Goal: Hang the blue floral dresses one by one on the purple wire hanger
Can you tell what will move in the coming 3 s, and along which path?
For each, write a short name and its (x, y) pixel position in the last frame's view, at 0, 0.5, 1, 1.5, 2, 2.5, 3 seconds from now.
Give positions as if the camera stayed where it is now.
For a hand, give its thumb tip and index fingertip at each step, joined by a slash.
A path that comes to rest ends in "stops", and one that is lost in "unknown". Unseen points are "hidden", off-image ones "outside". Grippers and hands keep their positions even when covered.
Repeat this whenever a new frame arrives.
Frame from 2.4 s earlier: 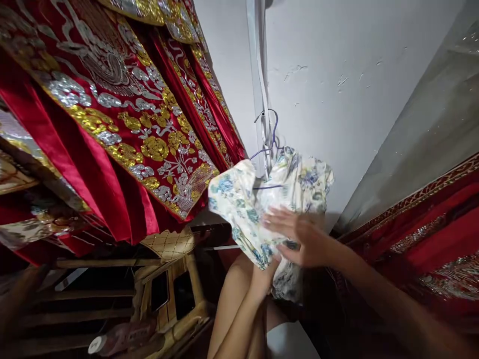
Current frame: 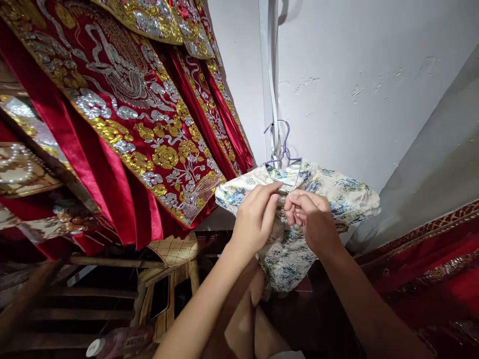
blue floral dress: (293, 219) (275, 221) (304, 223) (292, 277) (287, 275) (290, 281) (273, 254)
left hand: (277, 202)/(282, 191) (200, 183)/(205, 192) unknown
right hand: (291, 196)/(289, 208) (297, 237)/(295, 250) (317, 280)/(317, 302) (309, 258)/(304, 276) (277, 254)/(278, 253) (294, 235)/(288, 233) (312, 210)/(302, 200)

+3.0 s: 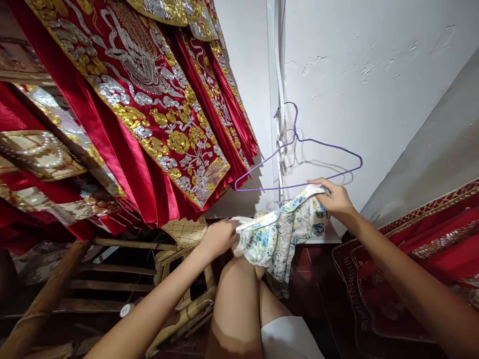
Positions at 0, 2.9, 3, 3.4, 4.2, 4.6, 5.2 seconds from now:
blue floral dress: (278, 234) (249, 232) (263, 218) (284, 221) (266, 217) (296, 208) (279, 203)
purple wire hanger: (297, 160) hidden hidden hidden (287, 158) stops
right hand: (315, 194)/(306, 185) (327, 300)/(309, 252) (314, 295)/(295, 269) (301, 256)/(293, 255) (295, 246)/(294, 271) (293, 251)/(291, 273) (292, 154)/(290, 168)

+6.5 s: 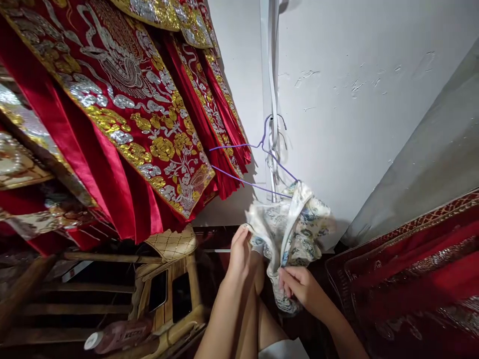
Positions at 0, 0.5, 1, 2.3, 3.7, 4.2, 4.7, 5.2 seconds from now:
blue floral dress: (290, 239) (291, 300) (306, 310) (278, 239) (275, 234) (289, 218) (294, 217) (279, 219)
purple wire hanger: (258, 163) (258, 163) (258, 163) (258, 163) (286, 172) (271, 152) (270, 148) (226, 141)
left hand: (253, 227)/(254, 229) (288, 271)/(299, 259) (286, 305)/(285, 295) (223, 215)/(227, 222) (233, 176)/(238, 175) (226, 166)/(231, 165) (238, 172)/(236, 172) (227, 152)/(223, 166)

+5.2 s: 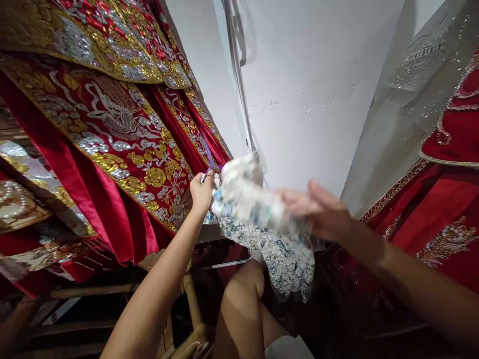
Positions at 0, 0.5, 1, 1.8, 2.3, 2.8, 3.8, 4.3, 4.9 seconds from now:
blue floral dress: (262, 224) (236, 309) (266, 245) (254, 234) (251, 231) (273, 219) (257, 209) stops
purple wire hanger: (210, 165) (211, 275) (272, 183) (252, 175) stops
black smartphone: (182, 309) (182, 309) (182, 309) (182, 309) (182, 309) (182, 309) (181, 311) (197, 283) (198, 284)
left hand: (212, 172)/(210, 184) (269, 217)/(262, 231) (221, 219)/(243, 226) (248, 269)/(249, 259) (238, 270)/(230, 263) (272, 263)/(274, 272) (196, 315)/(177, 316) (216, 297)/(191, 277) (215, 302)/(191, 280)
right hand: (295, 192)/(260, 206) (268, 241)/(268, 205) (308, 200)/(319, 186) (272, 262)/(271, 262) (268, 250)/(275, 264) (274, 234)/(282, 242) (205, 306)/(205, 312) unknown

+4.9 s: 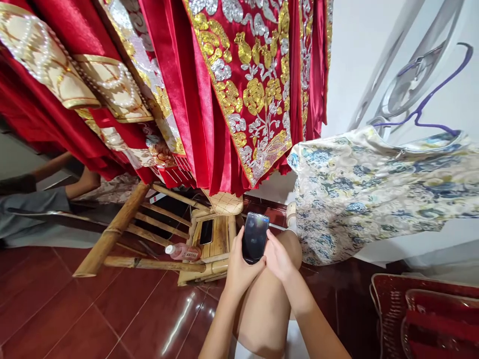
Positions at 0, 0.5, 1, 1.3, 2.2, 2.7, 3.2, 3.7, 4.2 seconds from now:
blue floral dress: (367, 194) (367, 194) (367, 194) (367, 194) (370, 197) (377, 205) (381, 193) (362, 266) (422, 299)
black smartphone: (254, 237) (238, 231) (220, 241) (221, 240) (223, 244) stops
left hand: (260, 256)/(243, 226) (246, 246)/(228, 227) (227, 251)/(214, 242) (227, 248)/(214, 242) (334, 181)/(350, 162) (390, 153)/(392, 154) (298, 121)/(304, 129) (320, 201)/(318, 205) (461, 320)/(473, 290)
right hand: (265, 229)/(256, 226) (280, 233)/(270, 225) (299, 270)/(290, 256) (313, 274)/(298, 263) (373, 159)/(366, 173) (398, 147)/(390, 164) (374, 202)/(378, 219) unknown

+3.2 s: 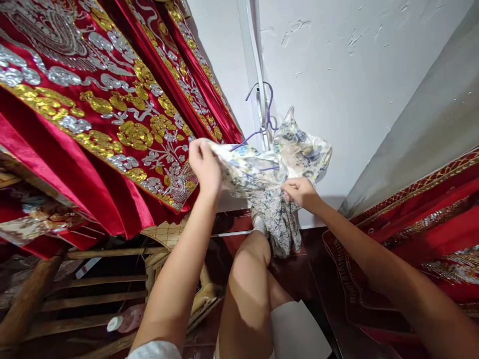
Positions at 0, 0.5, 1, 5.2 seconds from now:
blue floral dress: (273, 179) (284, 237) (294, 244) (255, 214)
left hand: (202, 142)/(212, 146) (248, 199)/(248, 202) (305, 247)/(310, 225) unknown

